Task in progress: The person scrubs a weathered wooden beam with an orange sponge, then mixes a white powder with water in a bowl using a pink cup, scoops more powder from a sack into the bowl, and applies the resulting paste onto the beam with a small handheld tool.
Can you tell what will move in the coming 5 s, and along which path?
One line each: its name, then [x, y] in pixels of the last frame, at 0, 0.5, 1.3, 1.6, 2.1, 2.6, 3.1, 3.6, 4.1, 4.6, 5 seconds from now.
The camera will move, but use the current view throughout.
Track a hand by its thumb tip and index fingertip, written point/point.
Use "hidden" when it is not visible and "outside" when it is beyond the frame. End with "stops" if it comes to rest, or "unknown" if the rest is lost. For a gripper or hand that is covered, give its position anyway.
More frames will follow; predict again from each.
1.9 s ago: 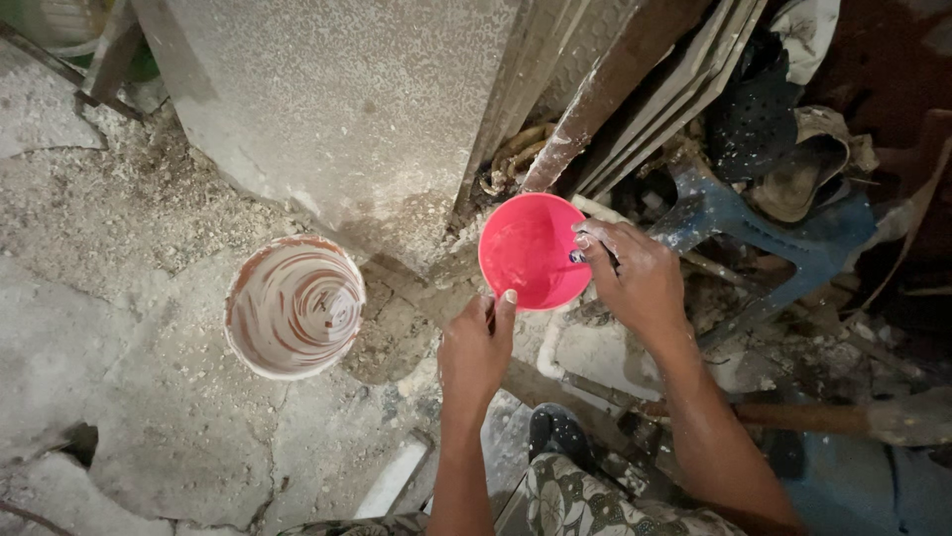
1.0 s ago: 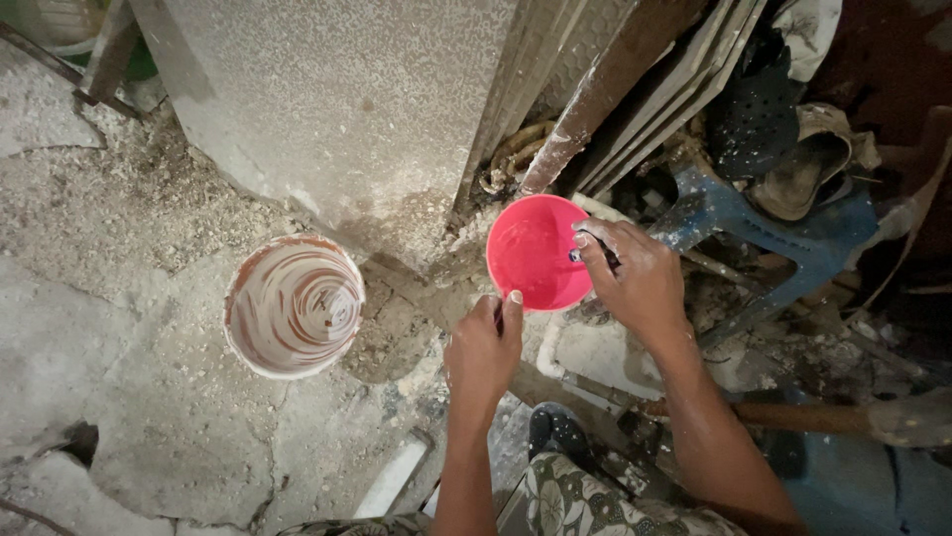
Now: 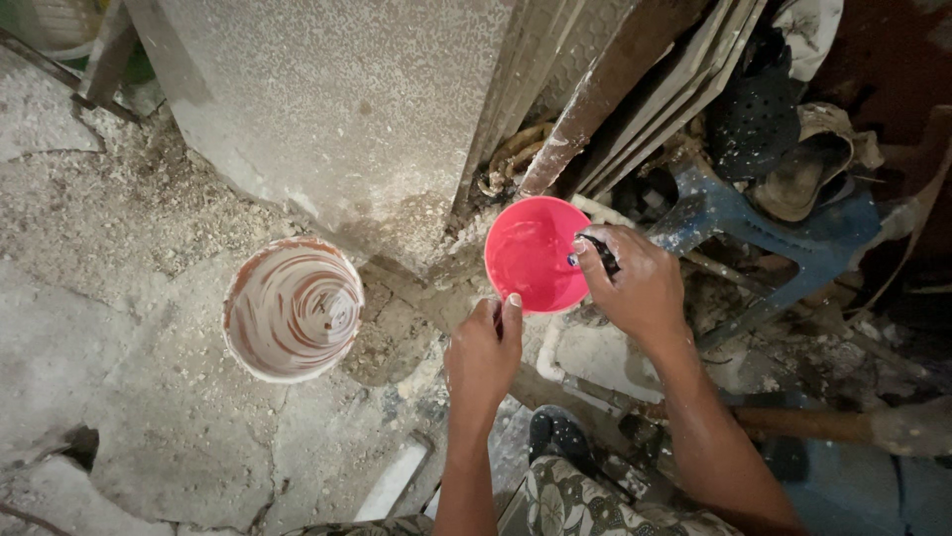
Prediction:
pink plastic cup with handle: [541, 255] [539, 255] [524, 252] [514, 255] [516, 259] [507, 259] [508, 258] [520, 255] [520, 260] stops
black tap handle: [604, 253] [604, 254] [597, 242] [582, 228] [580, 225] [586, 218] [590, 216] [592, 219] [595, 235] [590, 242] [594, 243]
left hand: [515, 298]/[503, 324] [512, 296]/[499, 323] [500, 297]/[491, 317] [489, 297]/[480, 319] [492, 303]/[484, 326] [489, 307]/[483, 327] [489, 307]/[485, 328] [499, 305]/[493, 325] [496, 310]/[490, 330] [500, 308]/[490, 328] [505, 308]/[495, 329]
right hand: [580, 244]/[588, 232] [580, 246]/[589, 232] [578, 239]/[582, 226] [591, 221]/[586, 215] [599, 228]/[587, 204] [604, 221]/[589, 201] [607, 217]/[586, 197] [611, 222]/[593, 198] [616, 232]/[606, 199] [617, 237]/[598, 208] [618, 240]/[594, 212]

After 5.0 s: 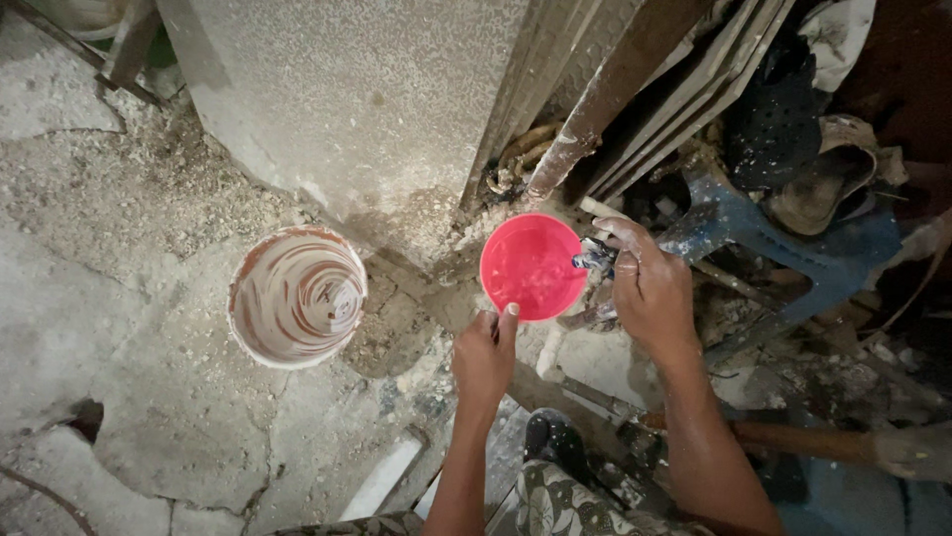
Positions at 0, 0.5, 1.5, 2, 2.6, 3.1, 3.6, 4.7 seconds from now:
right hand: [629, 248]/[606, 219] [628, 250]/[604, 224] [629, 255]/[602, 233] stops

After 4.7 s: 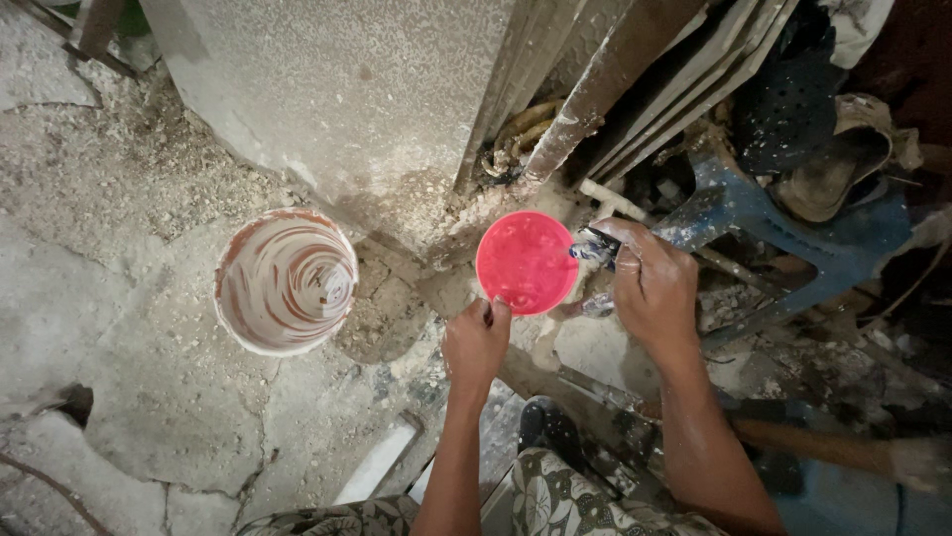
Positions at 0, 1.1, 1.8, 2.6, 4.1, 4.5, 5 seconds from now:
pink plastic cup with handle: [528, 262] [527, 263] [525, 265] [525, 268] [535, 257] [525, 254] [404, 264]
left hand: [501, 300]/[492, 319] [500, 299]/[490, 319] [501, 295]/[490, 322] [499, 301]/[490, 326] [510, 294]/[504, 319] [499, 292]/[495, 319] [396, 316]/[401, 339]
right hand: [631, 241]/[605, 219] [632, 245]/[605, 221] [630, 244]/[605, 219] [633, 242]/[606, 220] [640, 246]/[609, 229] [638, 267]/[622, 291] [562, 340]/[558, 341]

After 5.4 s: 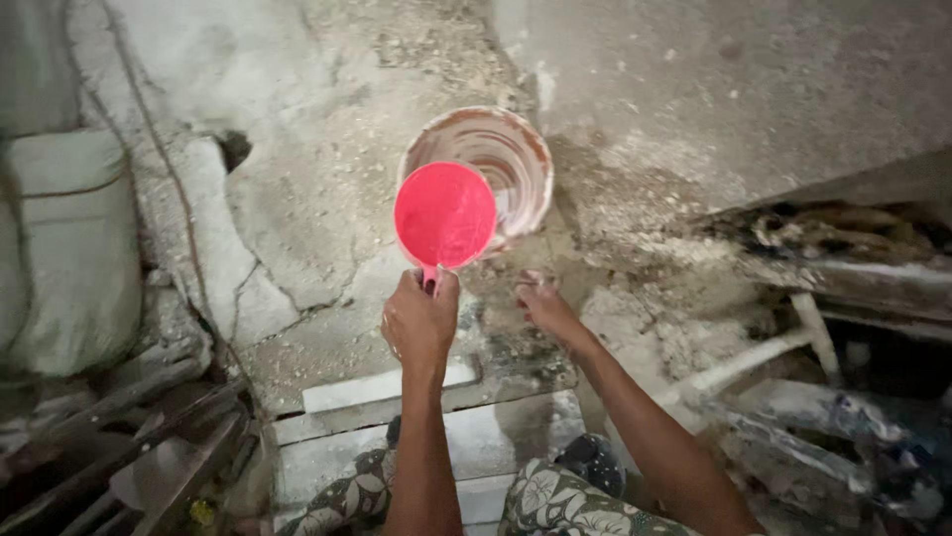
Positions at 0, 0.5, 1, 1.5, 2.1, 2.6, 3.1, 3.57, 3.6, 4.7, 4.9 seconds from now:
pink plastic cup with handle: [445, 216] [384, 219] [384, 189] [433, 179] [669, 295] [750, 354] [779, 358] [779, 363] [777, 361] [764, 349] [773, 354]
black tap handle: hidden [880, 404] [880, 404] [880, 404] [880, 404] [897, 407] [898, 418] [892, 399] [892, 400] [885, 405] [882, 403]
left hand: [448, 272]/[427, 280] [396, 266]/[378, 278] [405, 239]/[392, 244] [428, 240]/[428, 230] [617, 310]/[603, 293] [695, 374]/[671, 352] [712, 367]/[686, 348] [715, 366]/[686, 350] [714, 365]/[685, 350] [703, 349]/[670, 342] [711, 350]/[672, 344]
right hand: [518, 281]/[518, 268] [509, 235]/[496, 239] [511, 227]/[491, 232] [565, 242]/[574, 222] [856, 449]/[909, 414] [896, 392]/[930, 379] [916, 417]/[921, 386] [933, 434]/[932, 392] [931, 434]/[931, 392] [926, 442]/[920, 396] [920, 441]/[918, 397]

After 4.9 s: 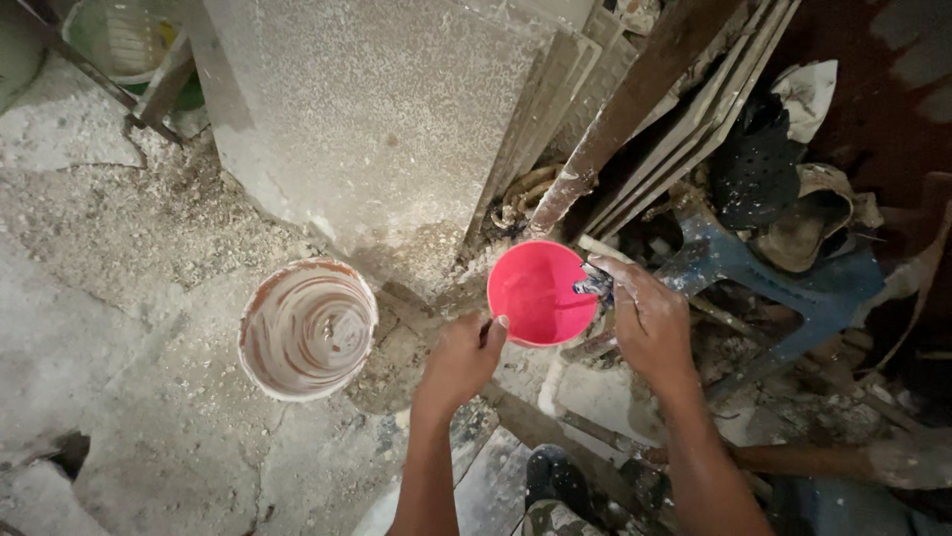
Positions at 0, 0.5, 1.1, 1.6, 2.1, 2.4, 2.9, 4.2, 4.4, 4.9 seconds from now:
pink plastic cup with handle: [543, 293] [542, 292] [533, 295] [541, 302] [540, 304] [544, 309] [541, 314] [531, 311] [526, 310] [520, 306]

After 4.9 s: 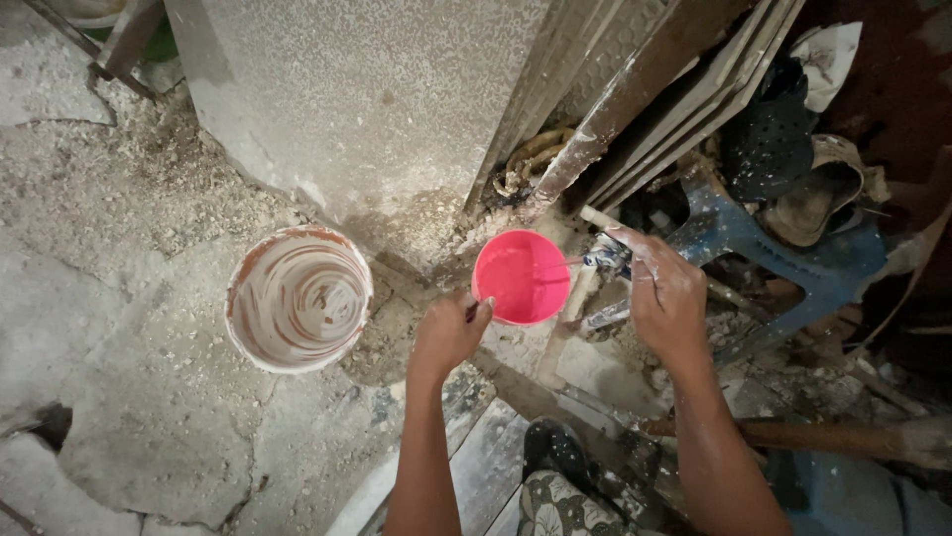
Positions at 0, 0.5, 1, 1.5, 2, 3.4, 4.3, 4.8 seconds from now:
pink plastic cup with handle: [521, 277] [514, 275] [512, 277] [512, 275] [517, 276] [363, 276] [253, 310] outside
black tap handle: [613, 247] [610, 248] [611, 248] [611, 245] [614, 247] [639, 279] hidden hidden
left hand: [490, 304]/[473, 314] [485, 303]/[469, 315] [482, 303]/[469, 309] [482, 303]/[468, 316] [486, 304]/[472, 315] [362, 335]/[349, 343] [293, 362]/[285, 350] [450, 7]/outside
right hand: [641, 253]/[618, 226] [639, 255]/[616, 228] [640, 254]/[615, 227] [641, 252]/[615, 225] [645, 256]/[620, 233] [470, 321]/[458, 318] [440, 296]/[431, 292] [542, 322]/[522, 315]

